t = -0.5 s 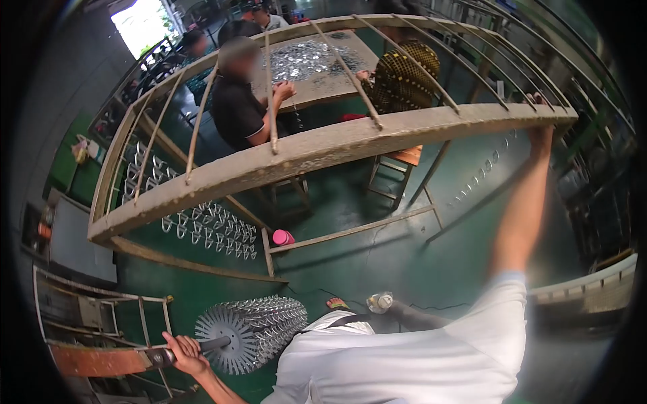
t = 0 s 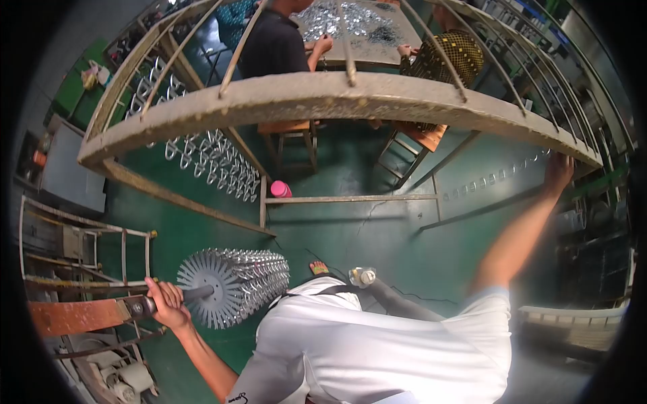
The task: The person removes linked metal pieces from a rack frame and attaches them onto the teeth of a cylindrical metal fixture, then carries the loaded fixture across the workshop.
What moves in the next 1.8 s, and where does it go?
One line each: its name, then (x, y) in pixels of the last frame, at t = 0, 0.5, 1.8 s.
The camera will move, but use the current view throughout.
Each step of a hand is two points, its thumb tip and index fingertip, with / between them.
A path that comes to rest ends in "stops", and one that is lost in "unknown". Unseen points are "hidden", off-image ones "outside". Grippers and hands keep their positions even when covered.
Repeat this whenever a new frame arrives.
cylindrical toothed metal fixture with handle: (224, 288) (215, 290) (202, 305)
chain of linked metal pieces: (499, 176) (462, 200) (250, 283)
left hand: (145, 281)/(164, 304) (140, 281)/(164, 304) (130, 286)/(158, 309)
right hand: (567, 151)/(566, 143) (497, 183)/(495, 178) (256, 286)/(256, 282)

